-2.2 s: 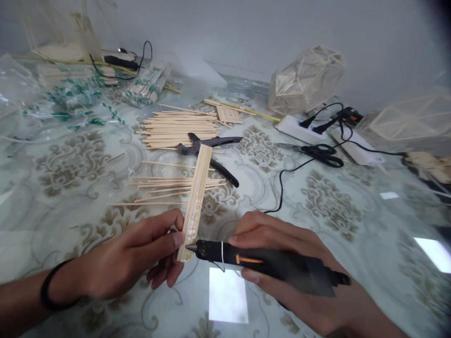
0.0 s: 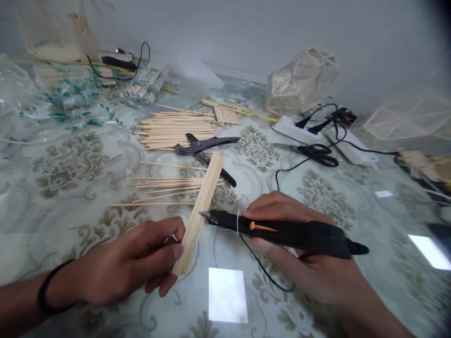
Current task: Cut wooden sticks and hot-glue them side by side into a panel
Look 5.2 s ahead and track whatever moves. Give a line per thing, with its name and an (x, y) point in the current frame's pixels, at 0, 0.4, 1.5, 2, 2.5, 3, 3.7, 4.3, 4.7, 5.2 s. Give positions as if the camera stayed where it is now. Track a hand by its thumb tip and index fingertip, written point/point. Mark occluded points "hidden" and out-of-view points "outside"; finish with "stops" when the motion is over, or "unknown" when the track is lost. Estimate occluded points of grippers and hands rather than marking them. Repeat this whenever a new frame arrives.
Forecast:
wooden stick panel: (199, 213) (199, 217) (205, 241) (210, 258) (195, 271) (173, 265) (173, 206) (178, 206) (199, 223) (194, 244)
black hot glue gun: (282, 233) (296, 211) (295, 203) (286, 209) (258, 227) (284, 212) (285, 204) (284, 207) (295, 207) (281, 211)
right hand: (248, 238)/(246, 225) (264, 213)/(265, 205) (274, 197)/(263, 205) (254, 204)/(256, 216) (232, 222)/(236, 232) (253, 202)/(252, 217) (257, 195)/(255, 213) (255, 204)/(252, 216) (258, 202)/(261, 221) (251, 208)/(253, 224)

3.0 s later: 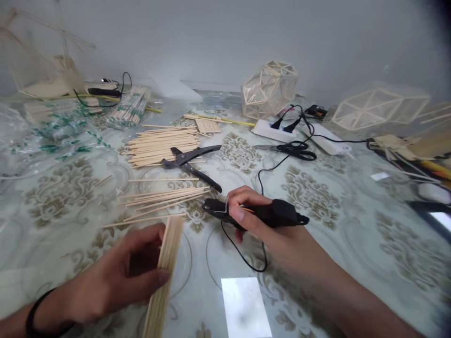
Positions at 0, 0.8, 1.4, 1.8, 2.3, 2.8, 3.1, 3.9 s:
wooden stick panel: (163, 279) (156, 221) (160, 220) (182, 234) (181, 255) (175, 259) stops
black hot glue gun: (255, 213) (257, 205) (255, 208) (264, 207) (254, 212) (245, 218) (251, 220) (254, 213)
left hand: (176, 276)/(171, 277) (141, 222)/(139, 217) (143, 223)/(142, 220) unknown
right hand: (227, 207)/(232, 221) (232, 200)/(235, 217) (229, 209)/(231, 221) (233, 207)/(240, 224) (227, 213)/(233, 228) (220, 218)/(222, 229) (221, 222)/(225, 232) (228, 209)/(235, 229)

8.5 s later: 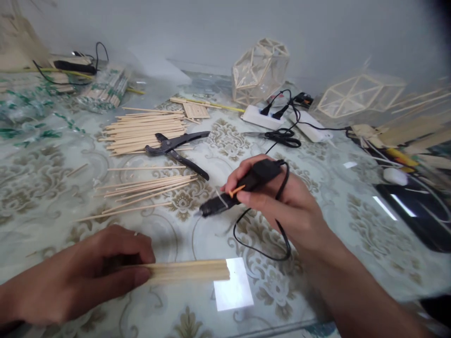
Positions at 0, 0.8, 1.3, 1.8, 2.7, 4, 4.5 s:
wooden stick panel: (168, 272) (143, 214) (145, 241) stops
black hot glue gun: (242, 188) (227, 210) (221, 216) (225, 215) (234, 198) (231, 201) (229, 202)
left hand: (149, 265)/(145, 268) (139, 215)/(138, 238) (155, 244)/(152, 242) unknown
right hand: (238, 192)/(242, 180) (213, 218)/(213, 201) (207, 223)/(197, 213) (212, 221)/(201, 212) (218, 203)/(212, 194) (216, 207)/(208, 199) (216, 207)/(208, 200)

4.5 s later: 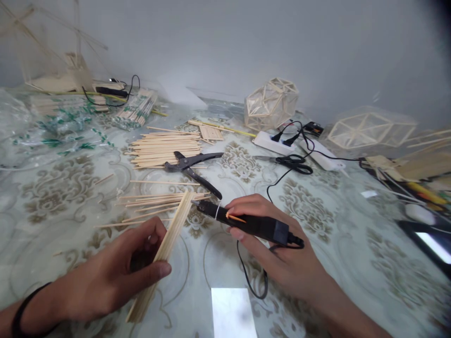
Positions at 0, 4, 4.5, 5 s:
wooden stick panel: (163, 255) hidden (162, 266) hidden
black hot glue gun: (248, 223) (250, 224) (246, 232) (242, 249)
right hand: (234, 227)/(228, 219) (234, 228)/(230, 218) (231, 237)/(223, 225) (226, 253)/(217, 242)

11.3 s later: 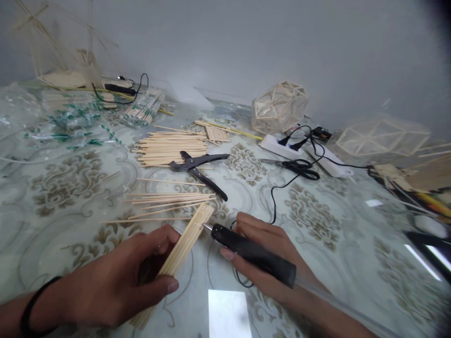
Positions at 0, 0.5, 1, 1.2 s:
wooden stick panel: hidden hidden (167, 259) (160, 251)
black hot glue gun: (251, 253) (253, 250) (271, 228) (245, 203)
right hand: (222, 243)/(249, 261) (223, 242)/(252, 260) (245, 235)/(240, 236) (235, 224)/(230, 229)

